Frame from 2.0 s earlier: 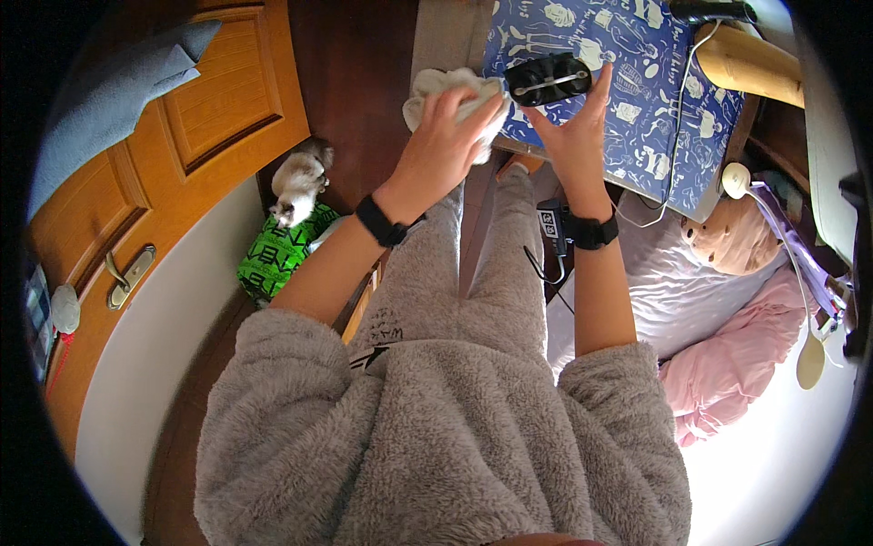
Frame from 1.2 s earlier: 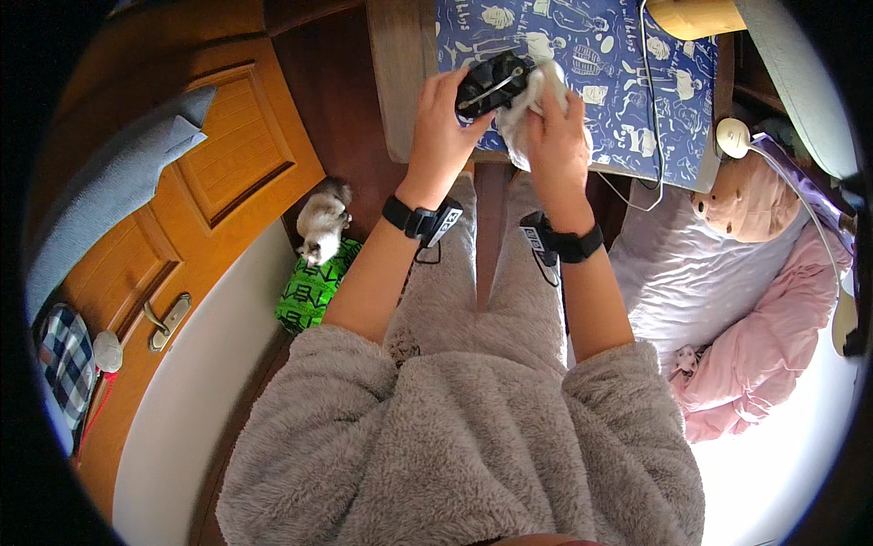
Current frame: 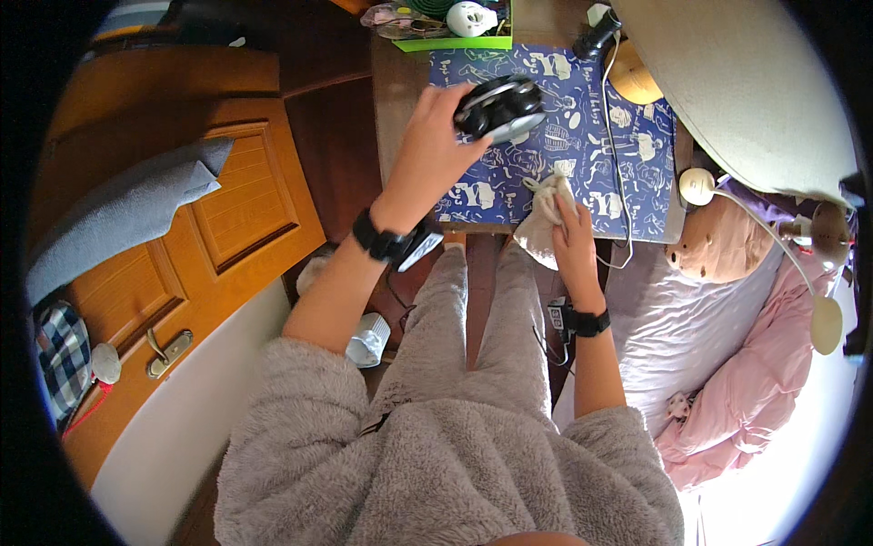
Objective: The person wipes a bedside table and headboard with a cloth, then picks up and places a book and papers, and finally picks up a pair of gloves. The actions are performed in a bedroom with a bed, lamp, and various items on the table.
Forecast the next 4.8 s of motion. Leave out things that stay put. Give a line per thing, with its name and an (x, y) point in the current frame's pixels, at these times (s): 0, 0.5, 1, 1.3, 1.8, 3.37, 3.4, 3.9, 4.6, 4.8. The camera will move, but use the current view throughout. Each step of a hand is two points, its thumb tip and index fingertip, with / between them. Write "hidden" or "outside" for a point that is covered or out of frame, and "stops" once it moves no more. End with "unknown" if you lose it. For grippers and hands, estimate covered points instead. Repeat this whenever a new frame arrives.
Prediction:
black alarm clock: (499, 109) (553, 48) stops
white cleaning cloth: (547, 218) (547, 218) (569, 184) (554, 172) (431, 158) (572, 210) (567, 195) (545, 159) stops
folded white printed paper: hidden hidden hidden hidden hidden (517, 235) (517, 235) (551, 175) (505, 271) (461, 379)
left hand: (486, 138)/(472, 88) (534, 59)/(531, 26) (524, 154)/(514, 114) (443, 281)/(446, 262) (378, 273)/(382, 264) (450, 356)/(450, 345) (450, 357)/(449, 346) (445, 364)/(443, 356) (443, 368)/(441, 357) (405, 395)/(407, 378)
right hand: (559, 228)/(560, 195) (566, 211)/(576, 192) (553, 187)/(581, 148) (526, 191)/(528, 147) (419, 176)/(393, 153) (601, 188)/(626, 141) (594, 167)/(630, 124) (557, 178)/(571, 170) (529, 286)/(527, 279) (493, 409)/(490, 383)

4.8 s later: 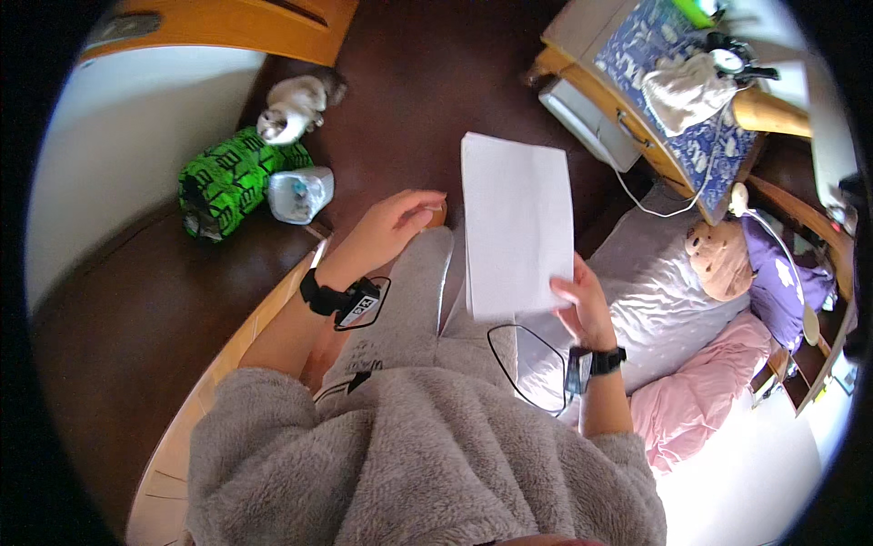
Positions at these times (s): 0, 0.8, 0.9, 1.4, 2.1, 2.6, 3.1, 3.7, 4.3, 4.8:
folded white printed paper: (517, 227) (434, 479) (441, 477) (560, 473) (623, 453) (631, 436) (584, 440) (648, 396) (561, 410) (540, 368)
left hand: (430, 216)/(440, 195) (354, 476)/(399, 464) (373, 483)/(401, 464) (507, 491)/(513, 467) (578, 475)/(581, 455) (560, 450)/(561, 429) (559, 429)/(585, 384) (567, 365)/(611, 317) (537, 394)/(540, 386) (480, 390)/(453, 376)
right hand: (553, 280)/(545, 250) (514, 488)/(504, 448) (528, 490)/(507, 453) (609, 478)/(600, 471) (636, 462)/(630, 450) (639, 461)/(639, 446) (639, 464)/(645, 457) (633, 417)/(640, 407) (593, 431)/(628, 398) (513, 448)/(550, 463)

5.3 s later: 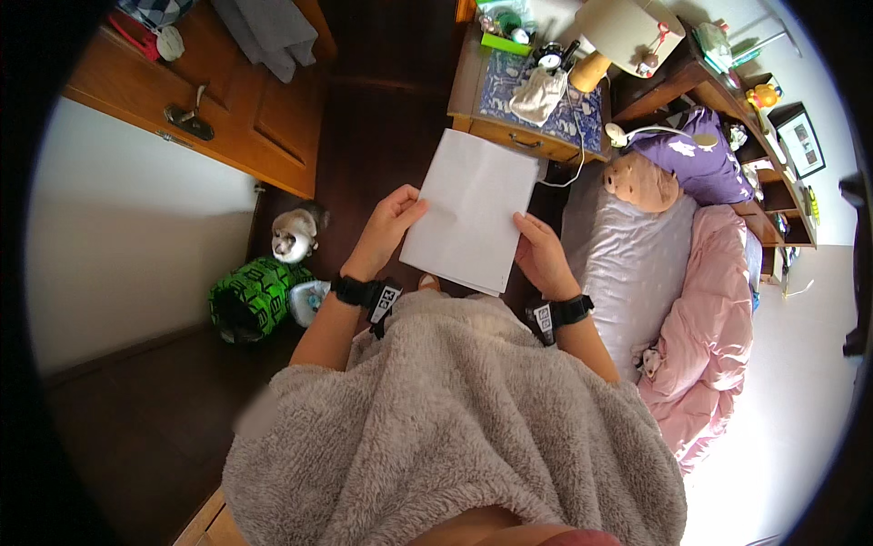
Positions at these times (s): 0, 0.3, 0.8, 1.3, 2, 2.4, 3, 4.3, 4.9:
folded white printed paper: (471, 212) (519, 227) (439, 226) (514, 221) (517, 197) (524, 187) (552, 134) (555, 202) (583, 205)
wooden drawer with metal handle: (525, 141) (525, 141) (525, 141) (525, 141) (525, 141) (525, 141) hidden (518, 171) (516, 175)
left hand: (427, 209)/(428, 214) (415, 224)/(398, 175) (418, 241)/(423, 203) (409, 256)/(405, 237) (430, 252)/(423, 243) (455, 188)/(453, 174) (514, 138)/(517, 138) (519, 164)/(518, 162) (507, 172)/(505, 173)
right hand: (519, 215)/(496, 220) (516, 223)/(523, 227) (474, 222)/(466, 214) (532, 231)/(528, 231) (522, 207)/(522, 207) (541, 204)/(537, 203) (601, 207)/(604, 199) (571, 211)/(567, 211) (592, 219)/(592, 220)

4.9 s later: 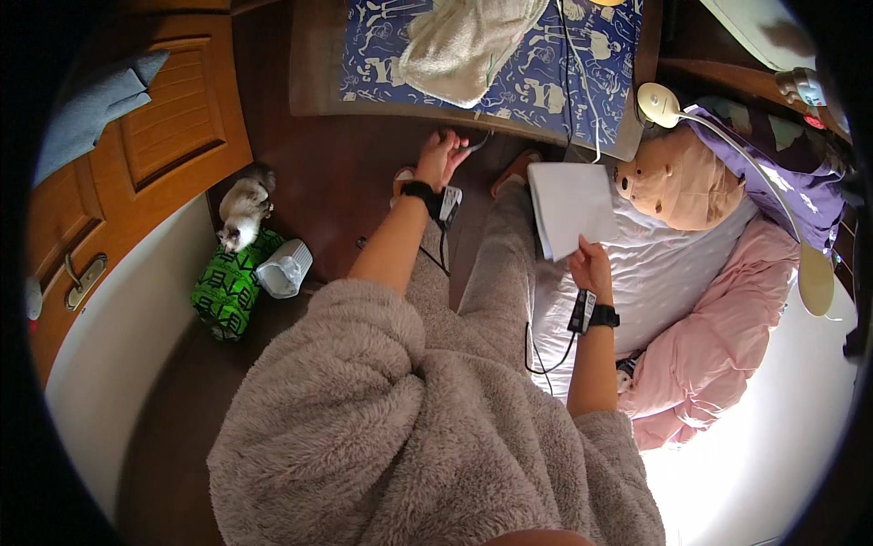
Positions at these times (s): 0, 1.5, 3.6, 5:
folded white printed paper: (572, 207) (483, 137) hidden hidden
wooden drawer with metal handle: (468, 141) (462, 177) hidden hidden
left hand: (452, 136)/(450, 139) (458, 191)/(463, 182) unknown
right hand: (579, 236)/(579, 240) (483, 139)/(471, 141) unknown

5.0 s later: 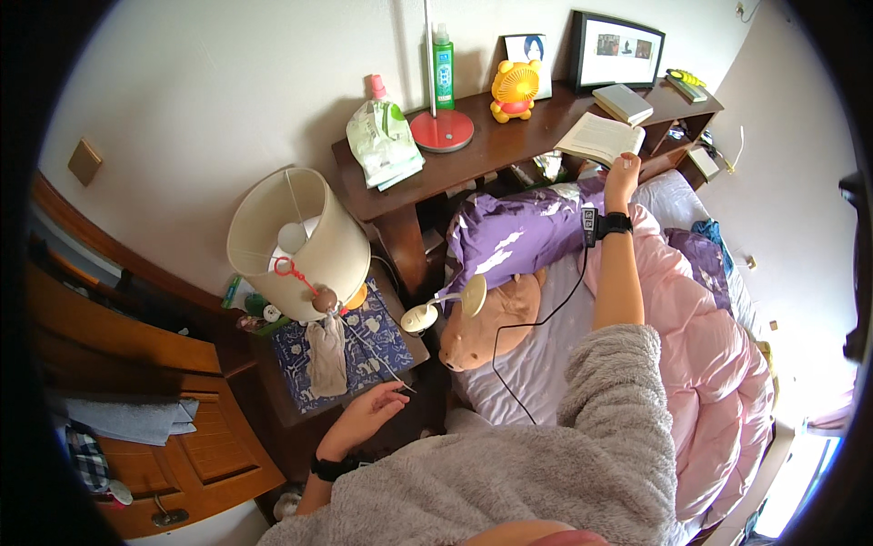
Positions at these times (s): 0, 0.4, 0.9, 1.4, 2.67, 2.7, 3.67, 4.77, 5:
paperback book (Hillbilly Elegy): (600, 139) (597, 257) (494, 435) (540, 421) (494, 284) (493, 283) (263, 468) (161, 361) (141, 305)
gray book: (622, 104) (622, 104) (622, 104) (622, 104) (619, 108) (620, 107) (265, 472) (151, 380) (143, 346)
left hand: (399, 405)/(402, 385) (367, 422)/(375, 402) (412, 417)/(407, 374) (477, 369)/(477, 345) (494, 290)/(468, 275) (494, 291)/(468, 277) (241, 537)/(236, 514) (129, 386)/(137, 377) (108, 329)/(112, 320)
right hand: (621, 158)/(625, 154) (664, 289)/(662, 275) (575, 464)/(578, 431) (608, 431)/(615, 387) (625, 114)/(619, 125) (626, 112)/(620, 122) (283, 503)/(267, 481) (154, 388)/(154, 364) (141, 347)/(150, 324)

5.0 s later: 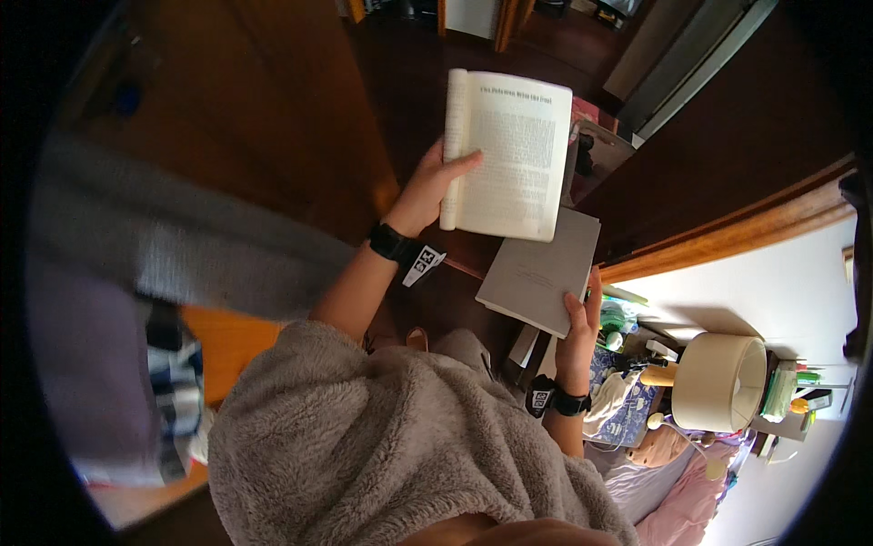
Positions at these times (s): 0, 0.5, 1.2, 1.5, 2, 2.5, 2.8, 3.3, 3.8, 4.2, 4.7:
paperback book (Hillbilly Elegy): (506, 156) (510, 57) (458, 7) outside outside outside outside outside outside (165, 17) hidden
gray book: (540, 270) (534, 64) hidden hidden hidden hidden hidden hidden outside (176, 14) hidden
left hand: (481, 155)/(478, 137) (485, 62)/(481, 46) outside outside outside outside outside outside outside outside outside
right hand: (570, 295)/(590, 267) (564, 88)/(545, 85) (480, 2)/outside outside outside outside outside outside outside (172, 18)/(166, 23) (137, 56)/(130, 55)

